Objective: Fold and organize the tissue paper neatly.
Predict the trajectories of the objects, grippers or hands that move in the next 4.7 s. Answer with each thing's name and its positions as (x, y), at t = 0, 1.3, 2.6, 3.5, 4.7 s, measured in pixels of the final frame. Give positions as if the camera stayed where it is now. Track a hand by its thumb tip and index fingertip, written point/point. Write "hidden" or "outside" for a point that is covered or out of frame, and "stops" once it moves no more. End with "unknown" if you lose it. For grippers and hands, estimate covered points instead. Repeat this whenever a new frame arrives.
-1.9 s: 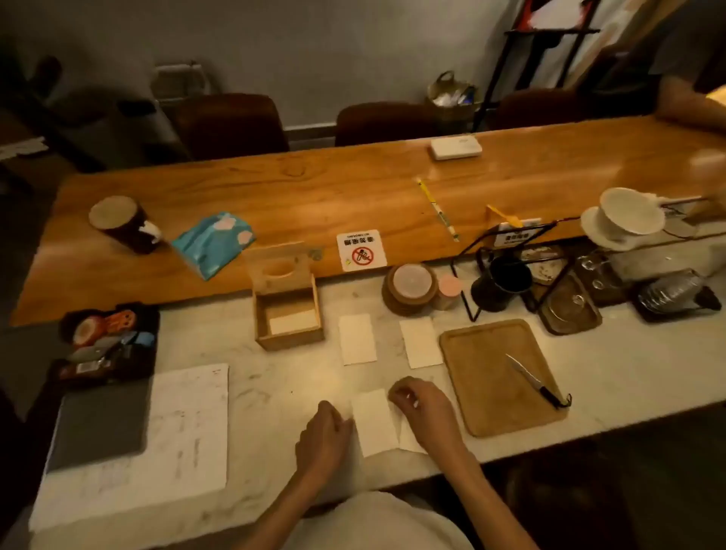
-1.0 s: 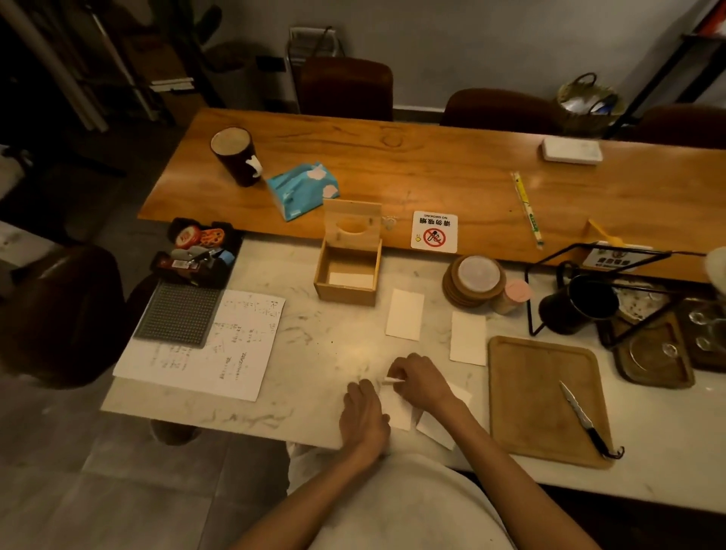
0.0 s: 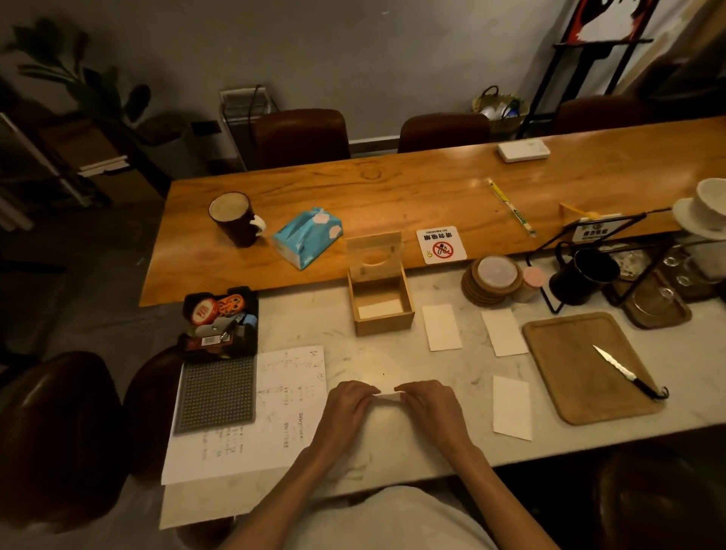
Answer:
white folded tissue: (388, 395) (504, 404) (494, 330) (472, 342) (467, 345)
white folded tissue: (512, 407) (528, 422) hidden hidden hidden
white folded tissue: (505, 331) (505, 331) (512, 348) hidden hidden
left hand: (369, 395)/(379, 392) (503, 414)/(485, 397) (502, 333)/(486, 334) (457, 347)/(459, 342) (459, 361)/(454, 337)
right hand: (406, 393)/(397, 388) (502, 395)/(497, 380) (496, 325)/(491, 322) (489, 340)/(481, 328) (479, 356)/(488, 318)

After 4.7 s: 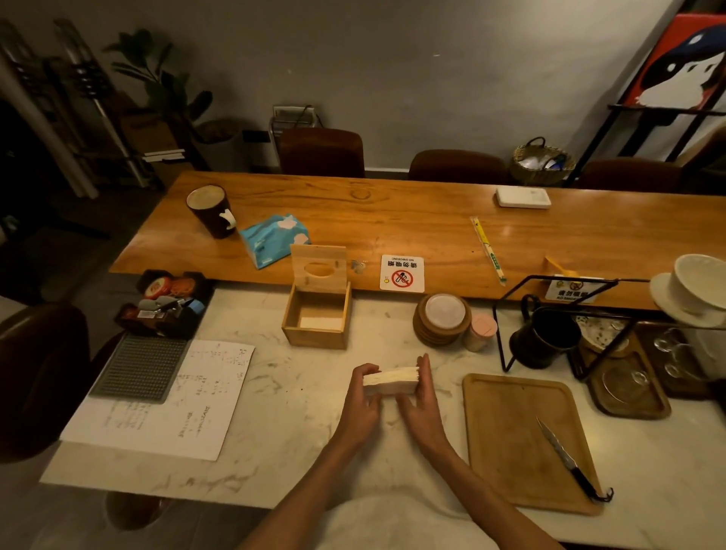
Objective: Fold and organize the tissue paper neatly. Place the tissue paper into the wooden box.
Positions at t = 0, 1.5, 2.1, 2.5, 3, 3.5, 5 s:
white folded tissue: (391, 380) (389, 393) (305, 294) (307, 313) (309, 323) (307, 322) (319, 319)
left hand: (378, 394)/(378, 368) (314, 361)/(323, 366) (287, 313)/(291, 304) (293, 317)/(293, 306) (292, 316)/(294, 305) (292, 315)/(295, 305) (279, 239)/(299, 247)
right hand: (401, 394)/(423, 357) (384, 401)/(376, 400) (317, 288)/(308, 275) (319, 310)/(307, 299) (318, 319)/(312, 312) (315, 320)/(310, 307) (361, 251)/(339, 255)

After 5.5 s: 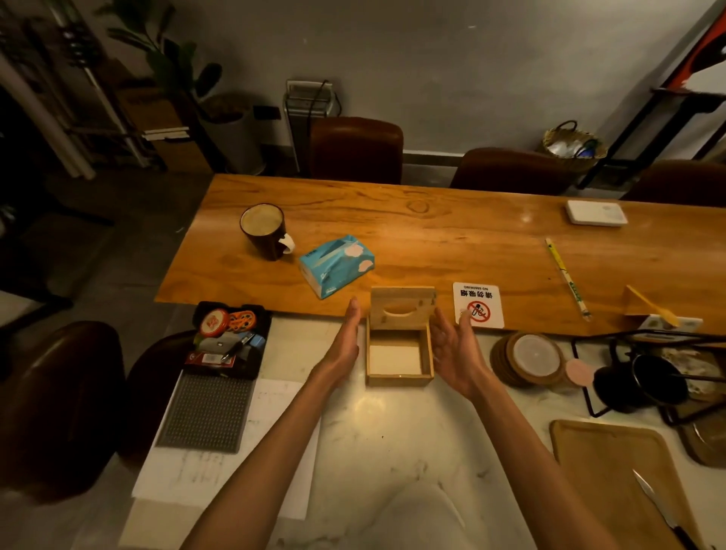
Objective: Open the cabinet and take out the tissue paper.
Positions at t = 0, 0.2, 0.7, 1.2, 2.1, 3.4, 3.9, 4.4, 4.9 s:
thick stack of white tissues: hidden hidden hidden hidden hidden (262, 518) (266, 518) (270, 518) outside
left hand: (358, 301)/(368, 296) (346, 400)/(355, 400) (354, 534)/(346, 485) (346, 523)/(345, 480) outside outside outside outside outside
right hand: (464, 310)/(432, 309) (442, 402)/(432, 396) (427, 525)/(442, 482) (435, 523)/(445, 483) outside/(447, 531) (290, 520)/(289, 520) unknown

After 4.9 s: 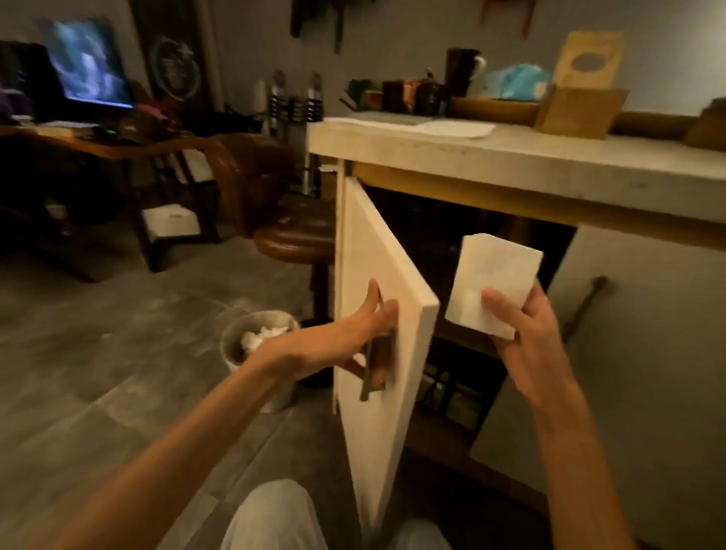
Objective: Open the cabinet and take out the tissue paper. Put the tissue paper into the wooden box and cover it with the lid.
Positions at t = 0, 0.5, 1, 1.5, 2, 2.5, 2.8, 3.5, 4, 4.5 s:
white cabinet door: (380, 352) (420, 267) (418, 241) (418, 241) hidden hidden hidden hidden hidden hidden
thick stack of white tissues: (493, 285) (669, 257) outside outside (646, 71) (628, 103) (625, 106) (627, 95) (623, 91) (693, 22)
left hand: (397, 295)/(393, 292) (532, 274)/(469, 246) outside outside (617, 91)/(615, 87) (609, 126)/(581, 117) (603, 129)/(575, 119) (585, 130)/(595, 121) (603, 112)/(602, 113) (539, 84)/(533, 93)
right hand: (492, 291)/(498, 258) (640, 268)/(685, 256) outside outside (662, 91)/(661, 80) (635, 108)/(659, 115) (631, 116)/(658, 120) (650, 113)/(652, 84) (625, 115)/(616, 89) (699, 19)/(655, 79)

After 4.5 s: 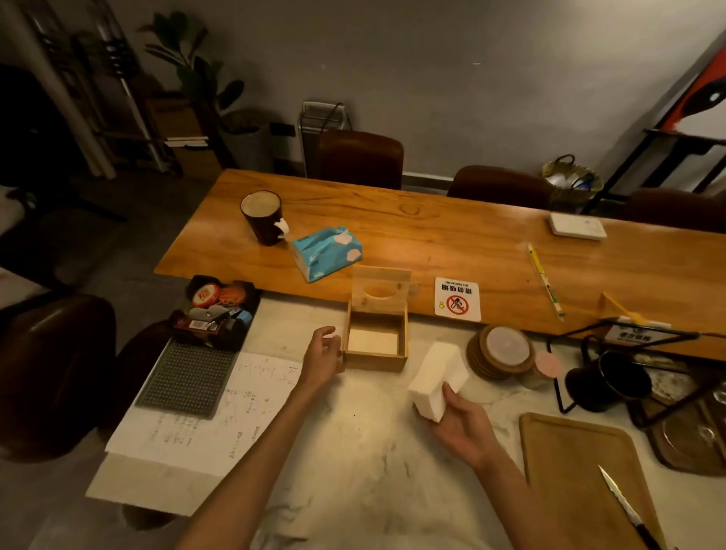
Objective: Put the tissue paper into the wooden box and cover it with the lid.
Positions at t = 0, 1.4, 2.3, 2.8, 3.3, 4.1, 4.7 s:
wooden tissue box with hinged lid: (375, 340) (383, 375) (402, 440) (404, 441) (401, 443) (403, 447) (405, 447)
thick stack of white tissues: (438, 380) (374, 376) (381, 443) (402, 445) (401, 446) (403, 451) (402, 452)
left hand: (336, 337)/(336, 329) (346, 382)/(355, 355) (361, 446)/(367, 416) (378, 430)/(383, 410) (369, 453)/(373, 429) (384, 452)/(391, 412) (364, 362)/(389, 373)
right hand: (438, 392)/(427, 368) (381, 368)/(386, 376) (394, 453)/(373, 418) (426, 437)/(426, 417) (430, 466)/(427, 438) (428, 449)/(423, 415) (474, 381)/(435, 382)

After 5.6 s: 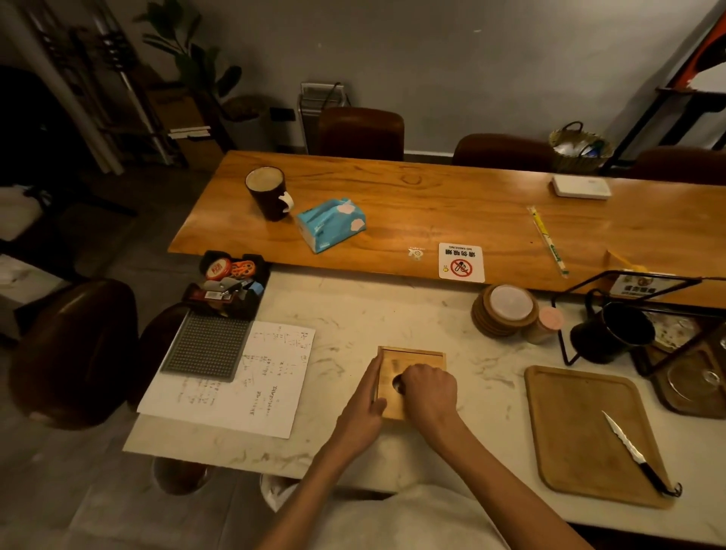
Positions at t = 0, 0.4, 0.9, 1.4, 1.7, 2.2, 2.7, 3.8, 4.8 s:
left hand: (387, 393)/(381, 353) (385, 395)/(383, 358) (384, 402)/(388, 364) (385, 406)/(387, 363) (385, 407)/(386, 362) (388, 407)/(386, 363) (383, 412)/(385, 362) (415, 381)/(416, 367) (406, 382)/(405, 387)
right hand: (409, 380)/(405, 395) (404, 371)/(404, 376) (405, 373)/(403, 371) (402, 370)/(406, 374) (401, 367)/(404, 372) (401, 370)/(407, 378) (402, 374)/(405, 378) (437, 393)/(435, 389) (425, 387)/(425, 389)

